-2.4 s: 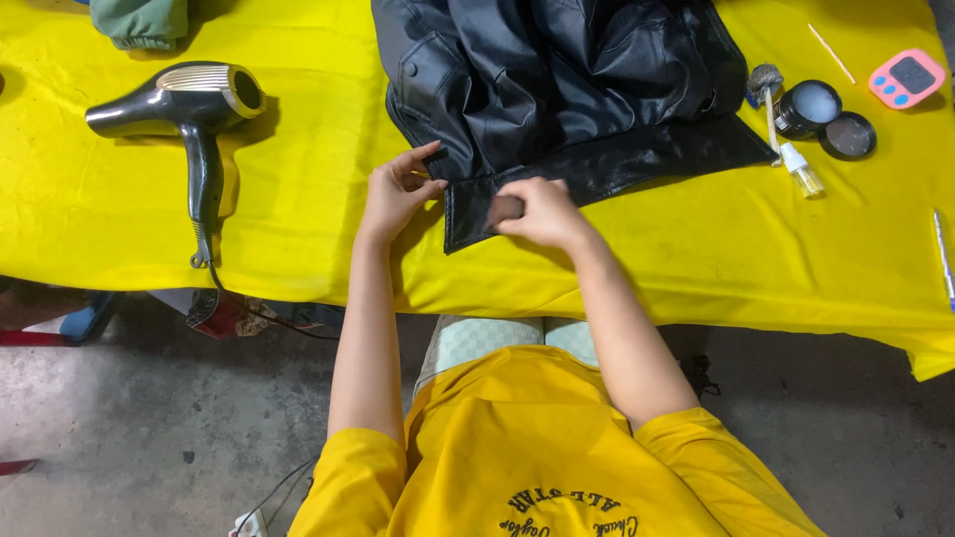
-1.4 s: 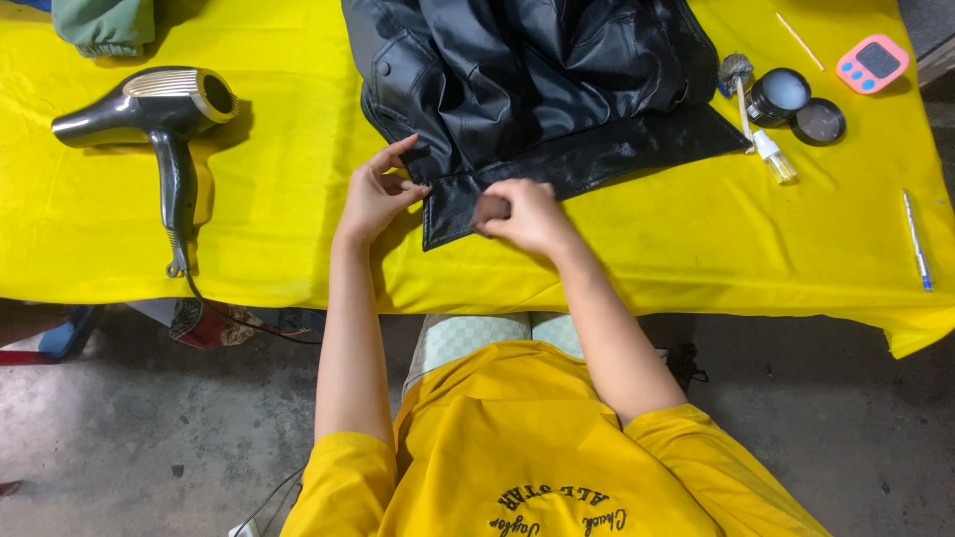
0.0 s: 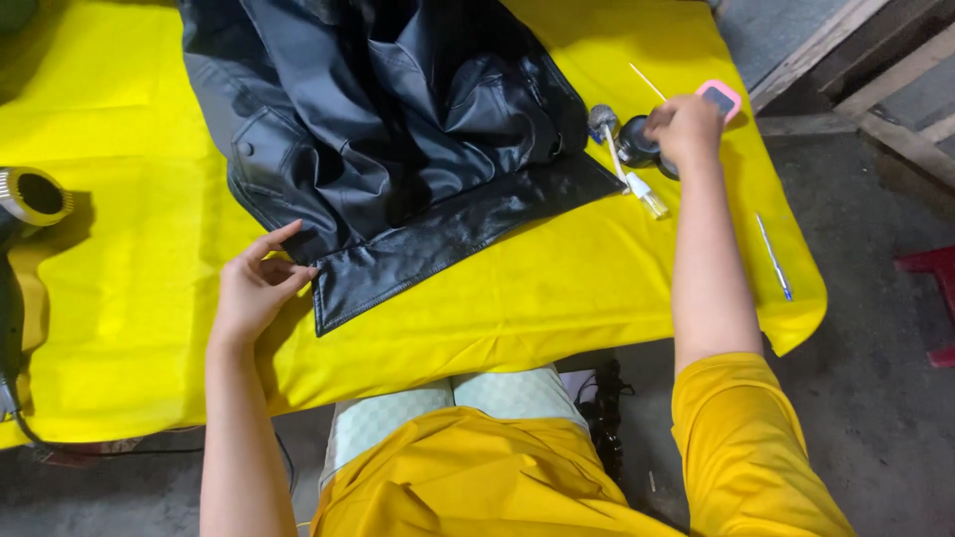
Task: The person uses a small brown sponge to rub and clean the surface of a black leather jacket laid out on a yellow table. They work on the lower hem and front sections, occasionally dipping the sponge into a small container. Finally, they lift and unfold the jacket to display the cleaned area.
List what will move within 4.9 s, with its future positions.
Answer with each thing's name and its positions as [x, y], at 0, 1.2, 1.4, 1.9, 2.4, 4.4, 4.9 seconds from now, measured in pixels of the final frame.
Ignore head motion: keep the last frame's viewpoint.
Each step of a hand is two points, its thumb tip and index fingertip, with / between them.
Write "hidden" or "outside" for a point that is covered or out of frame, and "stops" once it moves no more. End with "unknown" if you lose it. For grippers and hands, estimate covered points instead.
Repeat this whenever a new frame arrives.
small brown sponge: [658, 119] [443, 233] [427, 252] [426, 252] [435, 258] [381, 263] [379, 256]
black leather jacket: [391, 142] [404, 173] [403, 172] stops
right hand: [647, 129]/[644, 127] [443, 249]/[431, 227] [432, 268]/[417, 249] [429, 266]/[412, 245] [437, 270]/[420, 251] [378, 278]/[381, 254] [377, 273]/[380, 249]

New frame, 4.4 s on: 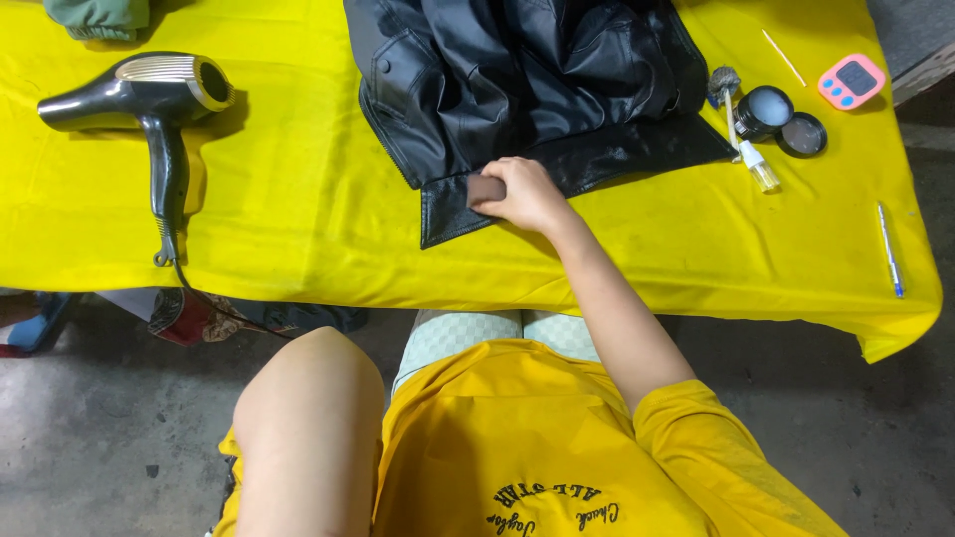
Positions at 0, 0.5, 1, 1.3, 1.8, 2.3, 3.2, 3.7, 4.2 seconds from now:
small brown sponge: [485, 189] [483, 184] [550, 152] [646, 144] [556, 189] [562, 187] [468, 216] [484, 208] [486, 185]
right hand: [480, 203]/[486, 181] [478, 199]/[485, 177] [534, 166]/[554, 147] [628, 145]/[658, 127] [552, 202]/[553, 172] [556, 199]/[550, 179] [481, 226]/[462, 206] [490, 223]/[477, 201] [480, 203]/[485, 173]

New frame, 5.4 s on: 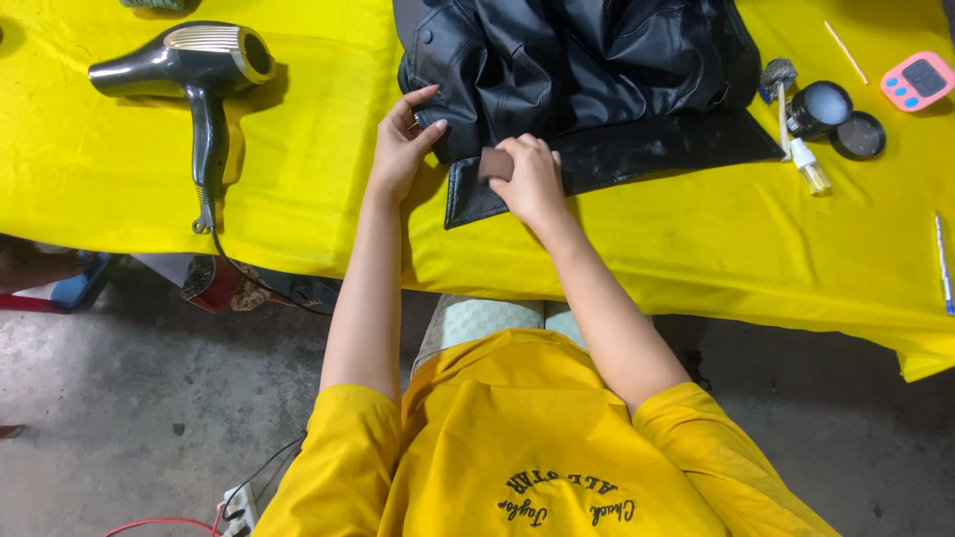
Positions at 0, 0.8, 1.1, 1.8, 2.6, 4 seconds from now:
small brown sponge: [495, 164] [569, 150] [525, 156] [565, 141] [460, 188] [656, 135]
right hand: [487, 181]/[491, 153] [555, 162]/[572, 138] [522, 170]/[525, 144] [563, 155]/[575, 132] [458, 204]/[468, 178] [646, 150]/[666, 134]

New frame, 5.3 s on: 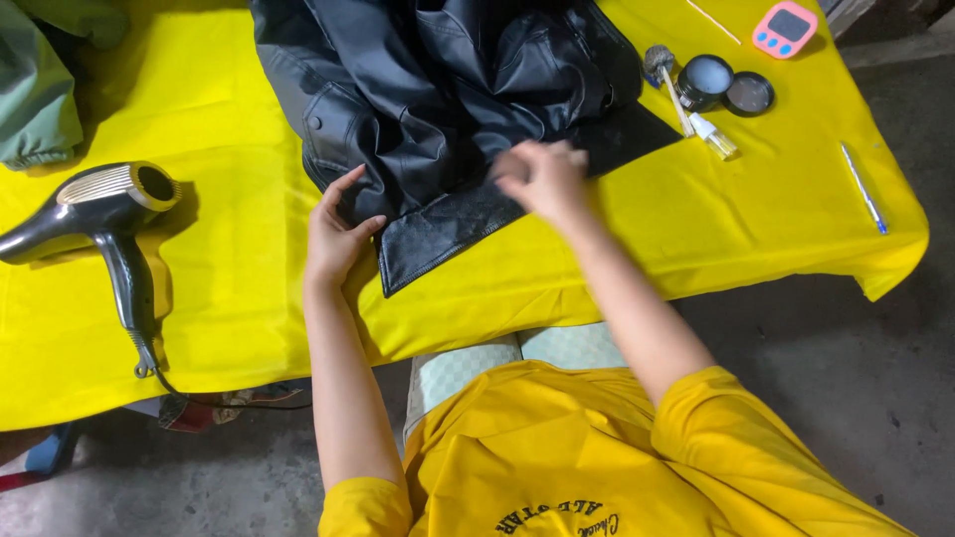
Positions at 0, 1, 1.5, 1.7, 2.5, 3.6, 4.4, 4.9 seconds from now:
small brown sponge: [509, 169] [359, 236] [646, 114] [661, 125] [428, 228] [385, 222] [491, 176] [458, 230]
left hand: [388, 219]/[364, 163] [350, 201]/[340, 162] [349, 205]/[346, 167] [346, 204]/[342, 165] [345, 202]/[338, 165] stops
right hand: [508, 186]/[516, 160] [369, 252]/[366, 221] [635, 127]/[653, 111] [652, 140]/[677, 120] [434, 245]/[439, 222] [389, 240]/[384, 213] [498, 194]/[507, 178] [461, 248]/[464, 224]

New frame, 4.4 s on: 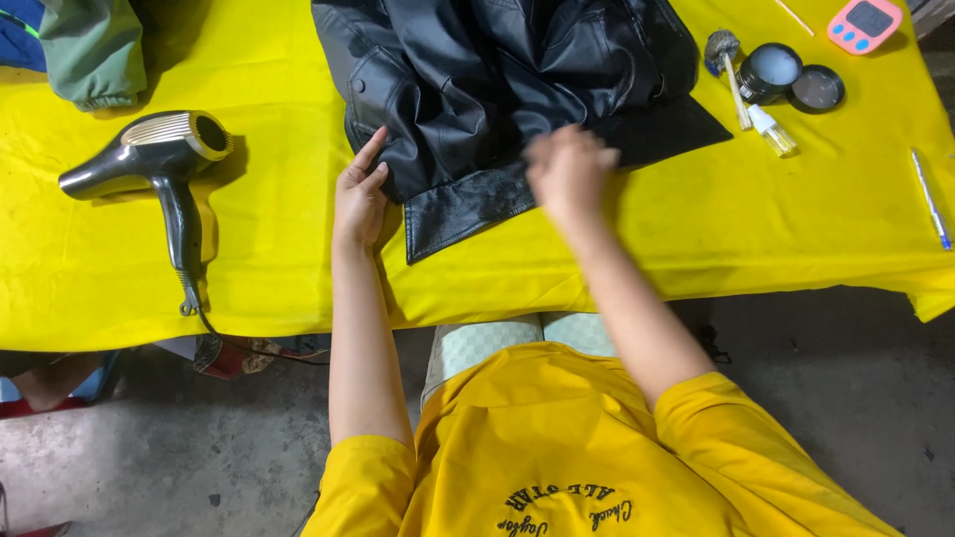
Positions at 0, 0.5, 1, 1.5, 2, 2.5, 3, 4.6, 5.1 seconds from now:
small brown sponge: [537, 152] [501, 202] [731, 145] [697, 184] [631, 219] [577, 253] [561, 245] hidden hidden
black leather jacket: [504, 92] [508, 93] [491, 82] [448, 98] [448, 98] [507, 83] [524, 94] outside [479, 45]
left hand: [385, 162]/[380, 128] [389, 163]/[383, 127] [336, 161]/[329, 123] [341, 232]/[315, 211] [319, 218]/[310, 223] [518, 205]/[512, 192] [431, 222]/[424, 207] unknown
right hand: [543, 171]/[554, 156] [500, 221]/[505, 198] [701, 157]/[738, 143] [675, 196]/[704, 180] [612, 232]/[638, 205] [599, 245]/[548, 249] [560, 239]/[560, 237] outside unknown

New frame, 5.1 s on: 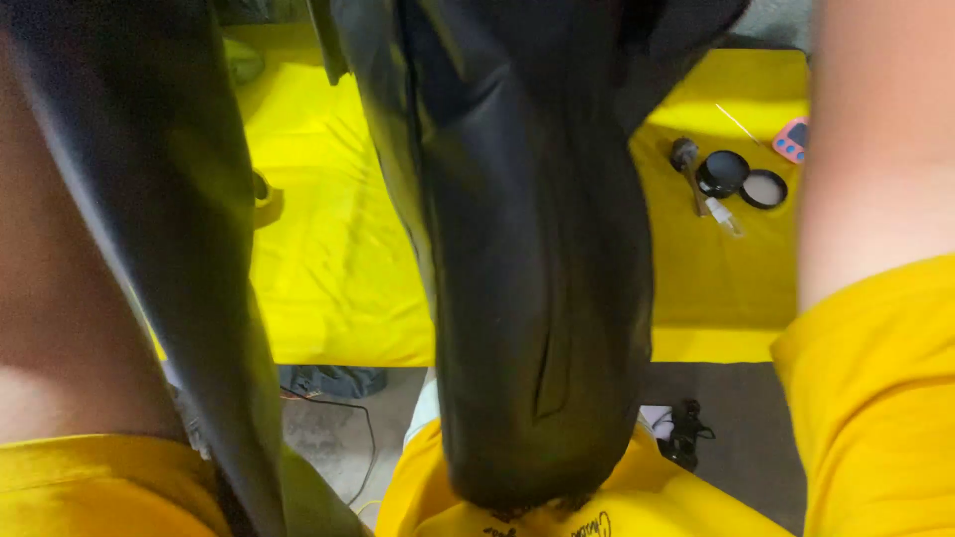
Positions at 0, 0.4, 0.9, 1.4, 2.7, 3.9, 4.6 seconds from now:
small brown sponge: hidden hidden [791, 151] [779, 215] hidden [788, 216] [788, 216]
black leather jacket: [477, 136] [456, 157] [449, 150] [442, 183] [481, 154] [450, 226] [457, 232]

